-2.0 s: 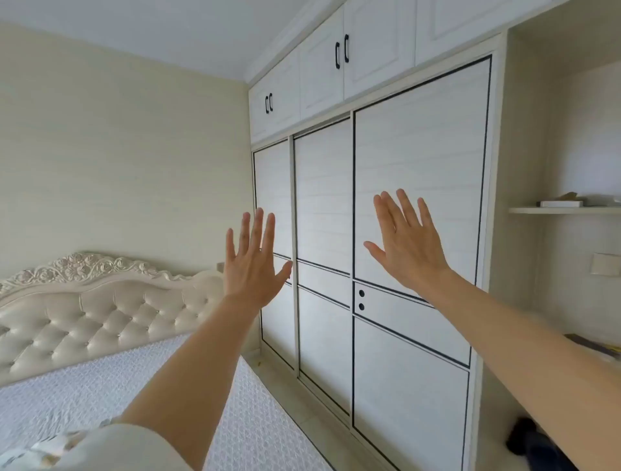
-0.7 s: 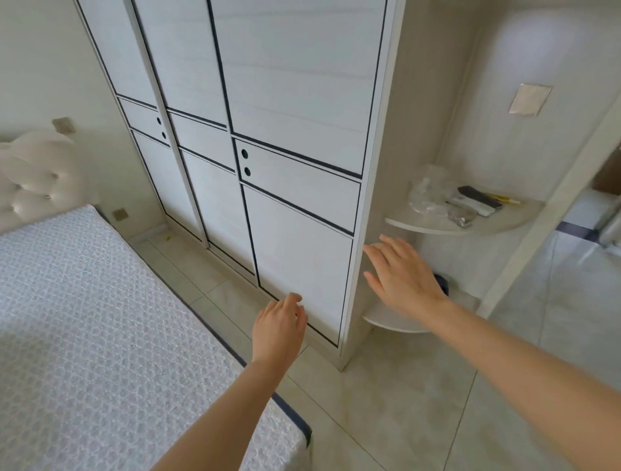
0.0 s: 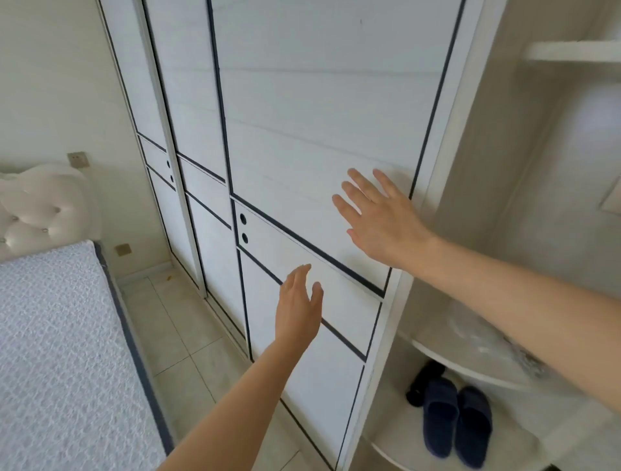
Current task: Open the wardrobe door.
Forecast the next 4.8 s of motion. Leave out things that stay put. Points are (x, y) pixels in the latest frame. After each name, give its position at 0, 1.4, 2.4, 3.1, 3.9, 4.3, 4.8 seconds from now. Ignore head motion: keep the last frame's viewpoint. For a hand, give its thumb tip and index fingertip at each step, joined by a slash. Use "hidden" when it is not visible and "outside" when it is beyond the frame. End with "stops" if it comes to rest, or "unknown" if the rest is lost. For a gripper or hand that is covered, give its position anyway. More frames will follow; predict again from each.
white sliding wardrobe door with black trim: (310, 199) (291, 181) (228, 155) (205, 143) (195, 139) (193, 138) (241, 167)
left hand: (314, 281)/(308, 263) (310, 215)/(291, 205) (248, 181)/(237, 175) (222, 167)/(214, 162) (213, 163)/(206, 158) (210, 164)/(205, 158) (223, 190)/(225, 183)
right hand: (349, 226)/(339, 189) (318, 200)/(304, 161) (248, 170)/(237, 140) (223, 158)/(210, 130) (213, 153)/(202, 127) (207, 146)/(206, 142) (248, 175)/(253, 183)

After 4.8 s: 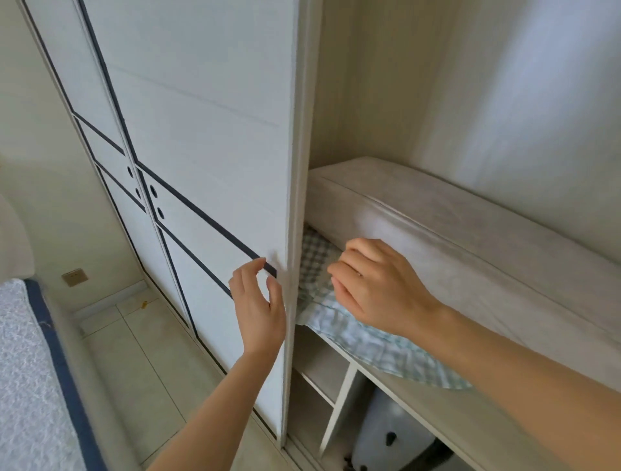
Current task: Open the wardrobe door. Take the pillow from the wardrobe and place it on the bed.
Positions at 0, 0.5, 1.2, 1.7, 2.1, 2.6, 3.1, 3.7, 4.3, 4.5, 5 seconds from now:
grey pillow with blue quilted panel: (461, 253) (461, 253) (456, 248) (444, 238) (450, 221) (471, 197) outside hidden outside outside outside
left hand: (266, 277)/(266, 259) (419, 275)/(416, 254) (369, 230)/(358, 245) (383, 220)/(374, 232) (449, 210)/(406, 203) (502, 162)/(426, 143) outside unknown
right hand: (340, 267)/(346, 278) (469, 278)/(471, 273) (438, 259)/(456, 233) (457, 233)/(479, 221) (481, 207)/(493, 195) (545, 173)/(585, 137) outside unknown

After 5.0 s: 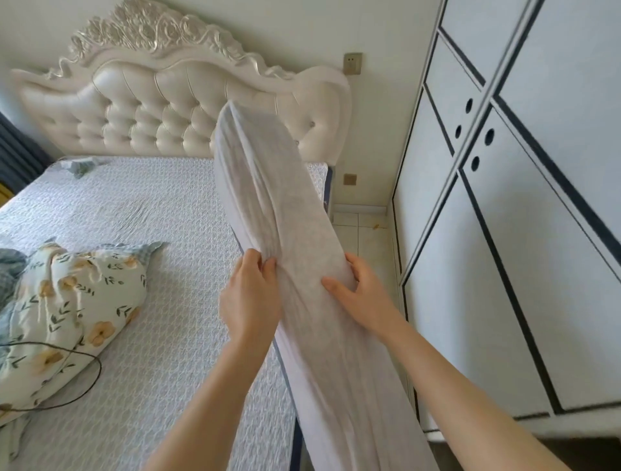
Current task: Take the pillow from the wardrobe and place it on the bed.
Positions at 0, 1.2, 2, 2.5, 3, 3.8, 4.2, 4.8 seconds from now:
grey pillow with blue quilted panel: (310, 286) (278, 129) (315, 138) (263, 149) (258, 163) (260, 159) (242, 153) (244, 155)
left hand: (262, 256)/(263, 272) (254, 104)/(255, 109) (283, 137)/(281, 133) (244, 136)/(240, 133) (257, 173)/(246, 165) (259, 178)/(246, 201) (256, 171)/(232, 181) (263, 179)/(256, 194)
right hand: (320, 278)/(334, 255) (316, 139)/(310, 125) (315, 122)/(317, 119) (271, 130)/(273, 130) (280, 154)/(277, 152) (305, 157)/(321, 162) (286, 157)/(304, 162) (301, 161)/(302, 162)

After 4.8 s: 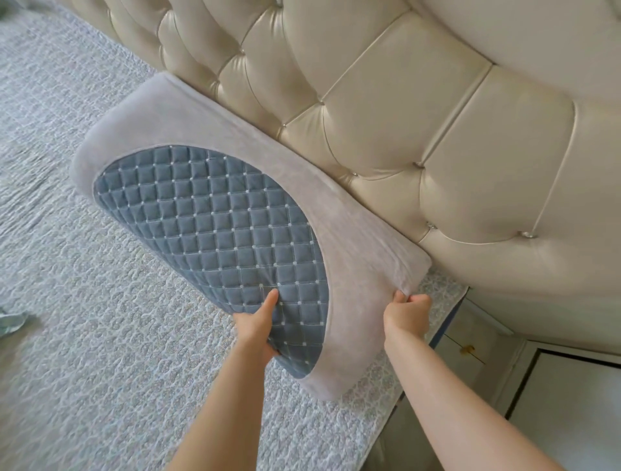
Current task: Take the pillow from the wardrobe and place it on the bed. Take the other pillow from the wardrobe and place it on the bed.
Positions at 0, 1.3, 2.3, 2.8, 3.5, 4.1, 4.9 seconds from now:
grey pillow with blue quilted panel: (252, 228) (299, 261) stops
left hand: (281, 294)/(255, 308) outside unknown
right hand: (405, 292)/(406, 300) outside unknown

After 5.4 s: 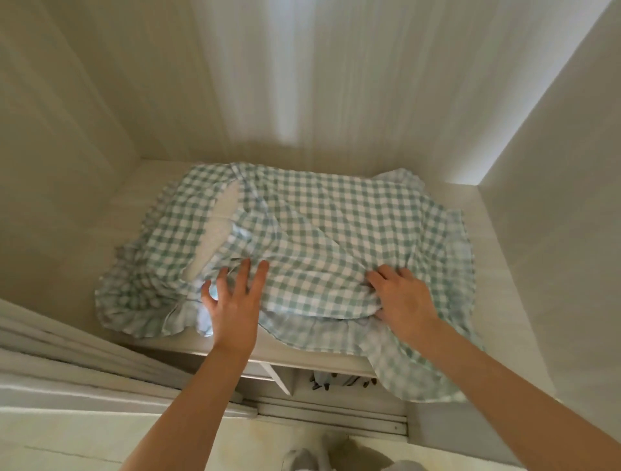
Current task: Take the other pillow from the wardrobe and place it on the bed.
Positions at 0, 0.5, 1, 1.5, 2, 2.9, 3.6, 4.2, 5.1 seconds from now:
floral and green checked ruffled pillow: (296, 253) (316, 272) (378, 323) outside outside outside outside outside outside
left hand: (235, 302)/(252, 265) (264, 312)/(277, 292) (302, 310)/(314, 282) outside outside outside unknown
right hand: (370, 307)/(367, 276) (326, 339)/(338, 277) (379, 309)/(362, 265) (501, 414)/(467, 398) outside unknown

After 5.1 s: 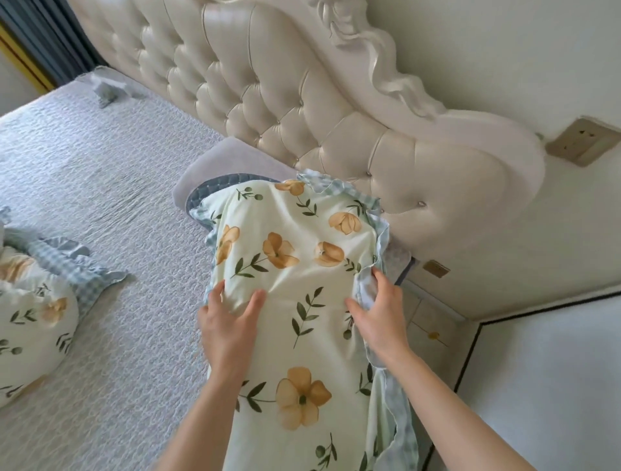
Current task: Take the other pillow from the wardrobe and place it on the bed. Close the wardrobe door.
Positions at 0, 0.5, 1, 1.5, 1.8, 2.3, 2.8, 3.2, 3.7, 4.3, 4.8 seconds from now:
floral and green checked ruffled pillow: (301, 320) (283, 221) (280, 217) (277, 203) (280, 204) (287, 203) (285, 209) (290, 216) stops
left hand: (260, 288)/(220, 278) (247, 194)/(220, 205) (285, 238)/(252, 238) (290, 220)/(265, 236) (299, 225)/(272, 238) (332, 261)/(300, 259) (322, 282)/(309, 279) (329, 292)/(317, 291) (311, 289)/(304, 286) (235, 399)/(243, 391) outside
right hand: (345, 296)/(373, 265) (312, 164)/(319, 136) (355, 210)/(367, 203) (343, 191)/(358, 190) (353, 203)/(366, 201) (380, 225)/(397, 217) (354, 204)/(354, 208) (372, 216)/(371, 220) (389, 230)/(391, 230) (287, 322)/(283, 309) outside/(166, 468)

